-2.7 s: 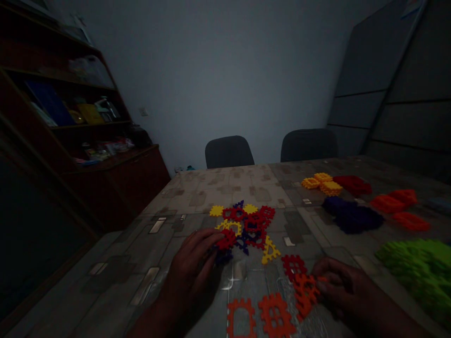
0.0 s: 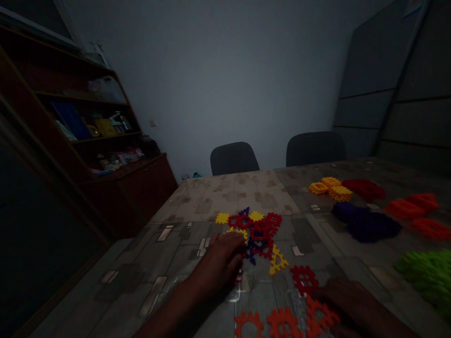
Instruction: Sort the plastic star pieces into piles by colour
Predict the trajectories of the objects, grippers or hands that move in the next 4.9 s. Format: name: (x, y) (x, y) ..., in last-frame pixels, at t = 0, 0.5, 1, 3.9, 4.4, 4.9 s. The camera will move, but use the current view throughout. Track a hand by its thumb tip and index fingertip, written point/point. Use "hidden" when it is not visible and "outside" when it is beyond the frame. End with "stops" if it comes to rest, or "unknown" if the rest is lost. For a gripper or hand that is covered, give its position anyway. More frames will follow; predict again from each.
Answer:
orange triangular piece: hidden (324, 320) (329, 325) outside outside (435, 193)
orange square grid piece: (283, 324) (283, 324) (283, 324) (332, 233) (376, 216) (408, 204)
left hand: (236, 256)/(247, 244) (246, 242)/(254, 227) outside/(266, 287) (330, 244)/(328, 208) unknown

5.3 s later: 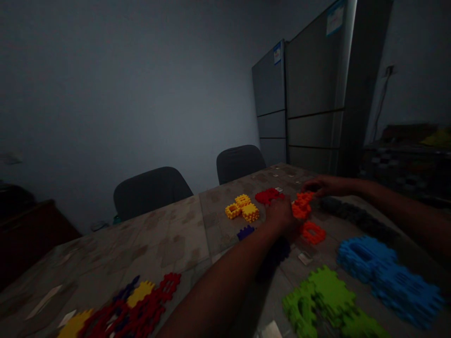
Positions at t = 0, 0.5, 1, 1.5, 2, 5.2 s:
orange triangular piece: (305, 197) (302, 199) (301, 200) (300, 199) (299, 199) (294, 209)
left hand: (301, 215)/(291, 202) (299, 222)/(290, 202) (263, 248)/(268, 222) (239, 265)/(249, 243) (234, 274)/(244, 251) outside
right hand: (310, 201)/(301, 198) (306, 200)/(298, 197) (304, 204)/(301, 195) (299, 202)/(298, 198) (297, 200)/(296, 196) unknown

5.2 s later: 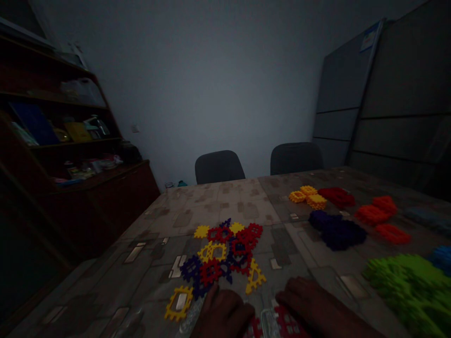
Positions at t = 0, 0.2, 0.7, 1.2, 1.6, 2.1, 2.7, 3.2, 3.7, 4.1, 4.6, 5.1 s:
red square grid piece: hidden (290, 323) (288, 323) (288, 323) (288, 323) (288, 323) (283, 320) (249, 333) stops
red square grid piece: (253, 328) (249, 327) (249, 337) (249, 337) (249, 337) (249, 337) hidden hidden hidden hidden hidden hidden
red square grid piece: (211, 272) (211, 272) (214, 271) (215, 275) (227, 287) (249, 333) (251, 336) hidden hidden hidden hidden hidden
red square grid piece: hidden hidden hidden hidden hidden hidden (244, 240) (244, 240) (244, 240) (245, 236) (254, 238) (290, 313)
left hand: outside/(250, 317) (239, 331)/(240, 310) (205, 286)/(213, 264) (206, 289)/(212, 260) (220, 306)/(222, 268) outside/(248, 302) outside/(238, 285) (205, 285)/(212, 256) (191, 274)/(200, 255) (192, 276)/(201, 258) (195, 281)/(204, 263) (202, 283)/(212, 269)

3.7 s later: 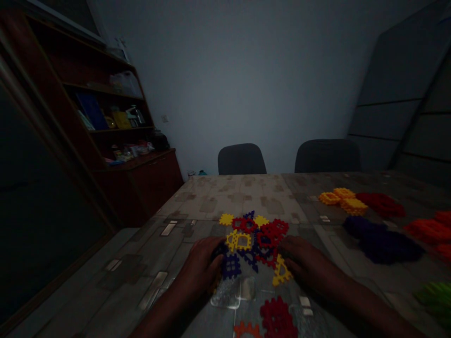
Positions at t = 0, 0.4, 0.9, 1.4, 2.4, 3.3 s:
red square grid piece: (272, 232) (271, 230) (282, 233) (321, 314) (342, 299) (300, 315)
left hand: (219, 256)/(227, 241) (220, 258)/(227, 243) (222, 262)/(230, 248) (229, 266)/(237, 255) (237, 278)/(246, 272) (228, 261)/(236, 252)
right hand: (285, 260)/(274, 257) (275, 238)/(267, 237) (288, 236)/(284, 241) (333, 288)/(329, 296) (340, 287)/(339, 294) (315, 336)/(282, 273)

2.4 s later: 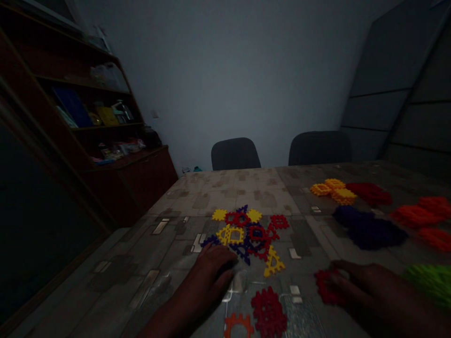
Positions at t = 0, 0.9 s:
red square grid piece: (330, 285) (289, 303)
left hand: (229, 272)/(238, 265) (220, 257)/(228, 246)
right hand: (329, 275)/(328, 280) (304, 322)/(273, 265)

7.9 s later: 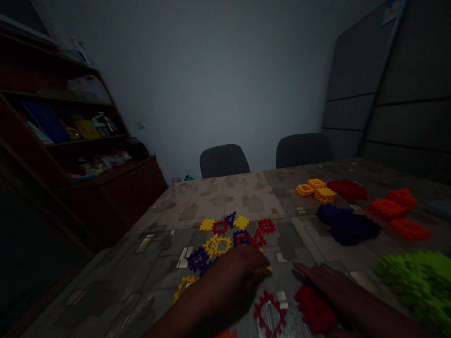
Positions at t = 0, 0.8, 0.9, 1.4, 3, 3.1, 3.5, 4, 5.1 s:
red square grid piece: (316, 308) (316, 308) (316, 308) (316, 308) (316, 308) (316, 308) (316, 311) (313, 313) (350, 184)
red square frame piece: (245, 242) (244, 247) (244, 255) (257, 274) (267, 299) hidden hidden hidden hidden

